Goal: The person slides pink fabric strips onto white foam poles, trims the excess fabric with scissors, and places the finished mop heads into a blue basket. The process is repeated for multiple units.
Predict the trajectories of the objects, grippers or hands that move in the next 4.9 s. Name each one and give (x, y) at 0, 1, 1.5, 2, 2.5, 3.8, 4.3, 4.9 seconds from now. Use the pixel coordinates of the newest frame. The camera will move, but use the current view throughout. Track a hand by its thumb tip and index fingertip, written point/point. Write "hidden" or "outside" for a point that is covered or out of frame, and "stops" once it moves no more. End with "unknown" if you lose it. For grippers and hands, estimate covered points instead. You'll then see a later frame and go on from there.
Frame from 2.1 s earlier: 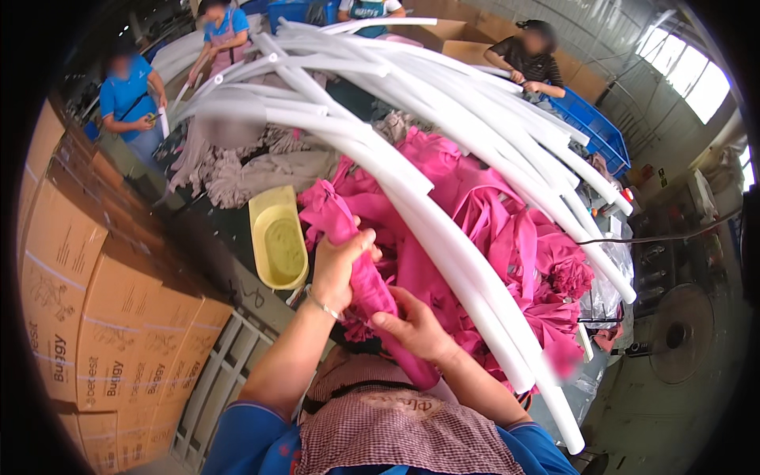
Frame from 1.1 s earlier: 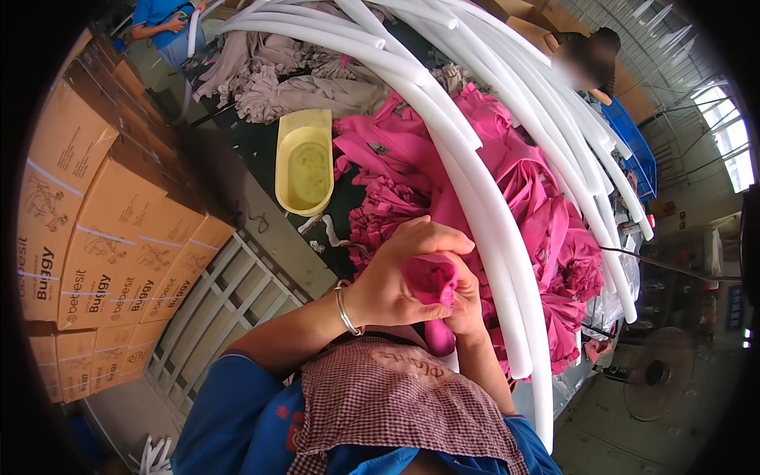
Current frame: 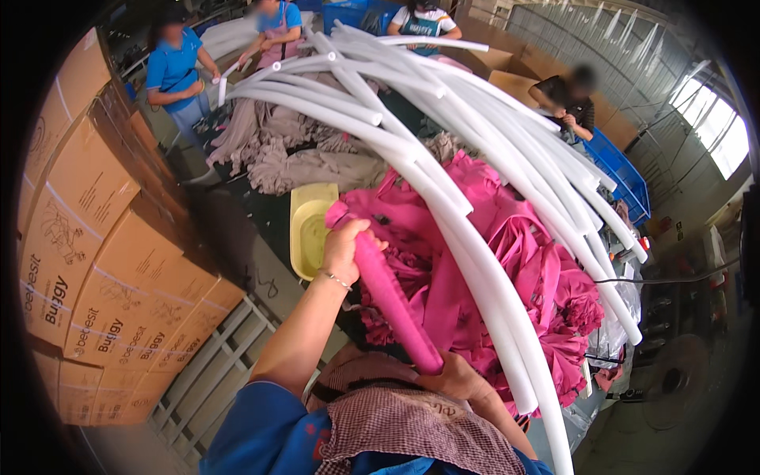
pink fabric sleeve: (386, 291) (450, 350) (461, 365) (482, 412) (511, 450) (384, 259) (387, 221) (364, 246)
white foam pole: (401, 318) (455, 384) (487, 410) (525, 449) (536, 457) (396, 292) (392, 250) (371, 277)
left hand: (364, 221)/(364, 227) (419, 319)/(433, 307) (425, 343)/(434, 332) (450, 387)/(443, 381) (474, 435)/(459, 434) (362, 117)/(357, 122) (401, 168)/(398, 169) (356, 125)/(347, 131)
right hand: (418, 378)/(421, 359) (443, 341)/(447, 314) (453, 372)/(456, 345) (460, 417)/(475, 382) (488, 441)/(501, 437) (404, 401)/(408, 387) (393, 333)/(406, 321) (368, 352)/(372, 356)

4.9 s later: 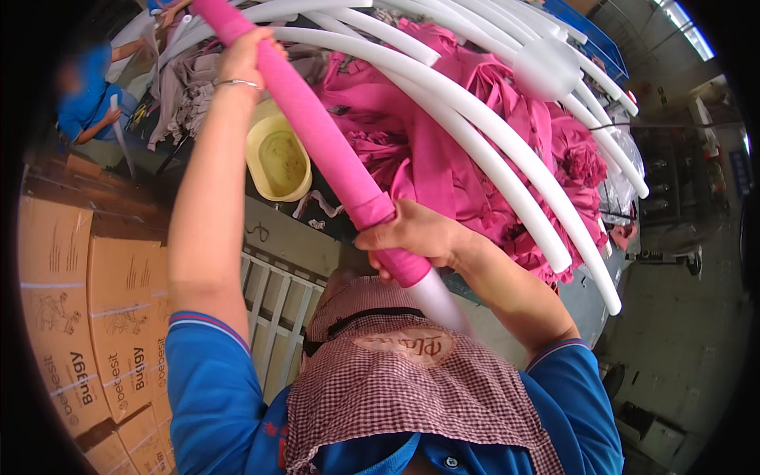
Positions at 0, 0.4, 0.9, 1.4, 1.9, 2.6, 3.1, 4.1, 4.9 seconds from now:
pink fabric sleeve: (318, 137) (306, 173) (343, 232) (379, 273) (401, 271) (342, 294) (344, 278) (355, 267) (336, 288)
white foam pole: (338, 166) (336, 197) (398, 263) (436, 258) (450, 255) (389, 266) (351, 274) (355, 267) (336, 288)
short white foam piece: hidden hidden hidden hidden hidden (457, 231) (409, 221) (419, 202) (286, 391)
red-handled scissors: (549, 293) (549, 293) (549, 293) (542, 296) (528, 326) (448, 295) (452, 308) (478, 257) (478, 257)
left hand: (271, 27)/(265, 37) (204, 68)/(204, 75) (424, 301)/(444, 263) (448, 287)/(448, 257) (472, 250)/(475, 254) (426, 262)/(428, 262) (410, 250)/(414, 235) (429, 220)/(424, 217) (270, 390)/(277, 388)
right hand: (362, 252)/(369, 256) (415, 280)/(416, 272) (504, 291)/(495, 289) (532, 297)/(539, 301) (519, 329)/(527, 310) (432, 315)/(444, 284) (441, 314)/(459, 302) (444, 273)/(450, 253) (324, 197)/(316, 188)

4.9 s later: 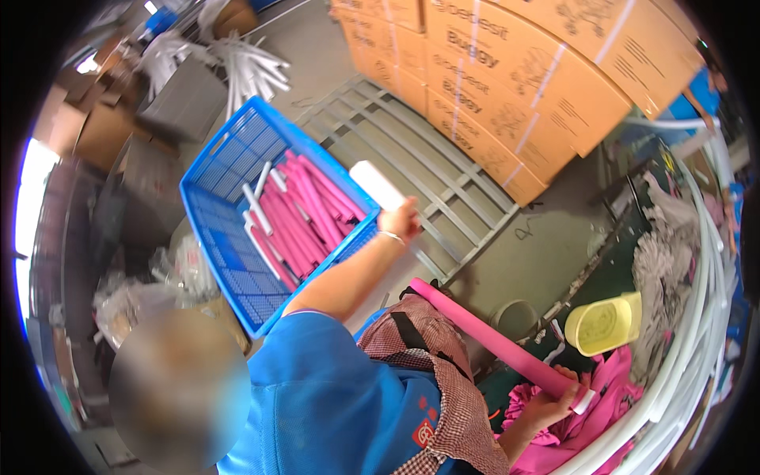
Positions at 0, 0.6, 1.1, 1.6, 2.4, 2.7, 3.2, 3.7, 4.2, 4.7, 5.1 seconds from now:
pink fabric sleeve: (499, 346) (359, 308) (394, 316) (433, 304) (304, 195) hidden hidden hidden hidden hidden hidden
white foam pole: (499, 346) (359, 308) (394, 316) (433, 304) (304, 195) hidden hidden hidden hidden hidden hidden
short white foam piece: (378, 188) (308, 255) (308, 255) hidden hidden hidden hidden hidden hidden hidden hidden
pink fabric sleeve: hidden hidden hidden hidden hidden (537, 451) (523, 441) (558, 449) (558, 439) stops
left hand: (412, 199)/(409, 206) (517, 352)/(524, 340) (450, 344)/(458, 328) (474, 349)/(503, 332) (340, 232)/(362, 211) (508, 307)/(515, 306) (499, 426)/(498, 424) (542, 420)/(536, 424) (530, 422)/(536, 424) (543, 417)/(546, 420) (539, 426)/(541, 423)
right hand: (577, 384)/(581, 373) (573, 311)/(561, 315) (617, 352)/(616, 348) (515, 358)/(515, 358) (484, 355)/(495, 347) (476, 375)/(486, 371) (465, 431)/(472, 434) (514, 429)/(523, 435) (521, 429)/(525, 429) (533, 443)/(535, 440) (535, 444)/(536, 441)

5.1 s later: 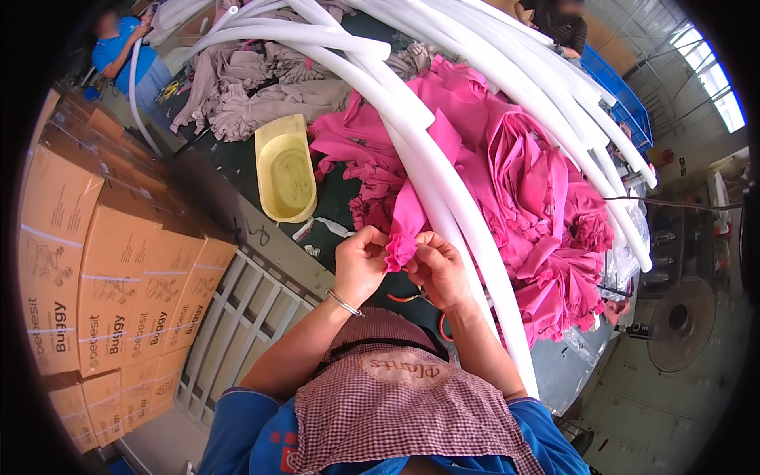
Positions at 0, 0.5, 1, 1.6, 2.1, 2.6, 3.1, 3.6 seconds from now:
pink fabric sleeve: (407, 214) (414, 201) (422, 208) (426, 217) (423, 205) (424, 209) (424, 207) (411, 198)
left hand: (395, 245)/(390, 246) (413, 236)/(406, 223) (409, 230)/(402, 223) (430, 232)/(424, 230) (421, 233)/(412, 231) (422, 221)/(416, 218) (423, 230)/(423, 230) (407, 219)/(404, 214)
right hand: (417, 246)/(414, 245) (418, 231)/(422, 229) (423, 241)/(430, 245) (441, 240)/(445, 232) (436, 230)/(438, 225) (431, 234)/(429, 225) (422, 221)/(435, 220) (419, 228)/(415, 220)

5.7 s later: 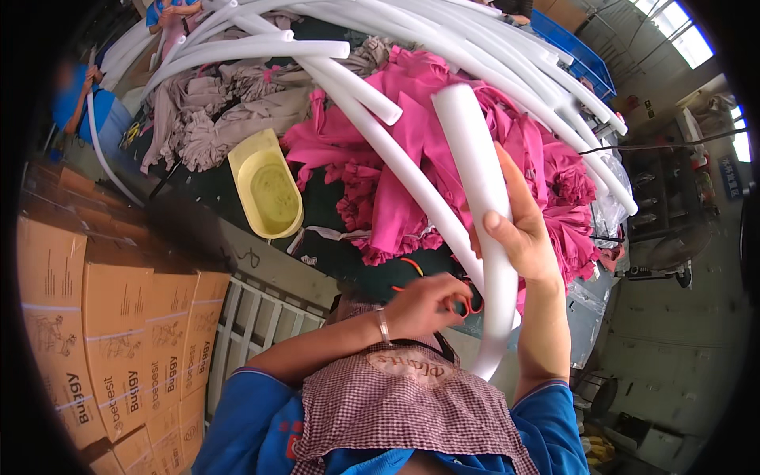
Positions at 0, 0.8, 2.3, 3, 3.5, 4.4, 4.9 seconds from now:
pink fabric sleeve: (394, 208) (416, 190) (416, 196) (444, 228) (441, 222) (470, 227) (514, 236)
white foam pole: (495, 249) (469, 299) (450, 290) (460, 337) (463, 336) (467, 348) (483, 364)
left hand: (457, 317)/(462, 297) (385, 220)/(389, 216) (439, 220)/(443, 228) (461, 251)/(458, 252) (465, 250)/(464, 247) (477, 251)/(478, 251) (507, 268)/(508, 269)
right hand: (479, 220)/(488, 154) (434, 276)/(436, 237) (441, 306)/(452, 283) (440, 293)/(456, 277) (443, 293)/(453, 284) (457, 301)/(462, 292) (480, 314)/(483, 308)

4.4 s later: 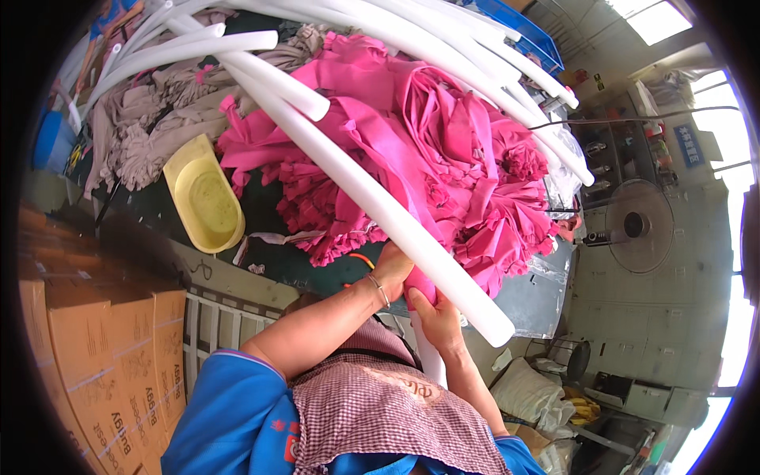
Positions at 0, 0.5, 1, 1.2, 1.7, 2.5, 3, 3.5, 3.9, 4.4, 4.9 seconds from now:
pink fabric sleeve: (416, 220) (453, 226) (650, 333) (694, 369) (676, 324) (268, 224) (232, 258) (223, 250) (231, 259) (269, 305) (279, 276)
white foam pole: (430, 344) (444, 360) (486, 376) (491, 400) (509, 381) (366, 338) (352, 327) (351, 348) (353, 344) (369, 350) (384, 321)
left hand: (427, 239)/(429, 239) (461, 253)/(463, 253) (601, 360)/(616, 322) (650, 403)/(680, 359) (652, 372)/(662, 355) (296, 233)/(301, 220) (226, 236)/(233, 231) (247, 249)/(258, 236) (247, 252)/(238, 224) (281, 295)/(256, 277) (260, 253)/(268, 241)
right hand: (413, 295)/(416, 283) (438, 305)/(441, 298) (541, 356)/(542, 346) (554, 387)/(571, 368) (582, 354)/(594, 335) (303, 290)/(309, 273) (277, 314)/(286, 308) (258, 301)/(256, 267) (263, 304)/(256, 269) (308, 328)/(280, 283) (293, 306)/(290, 283)

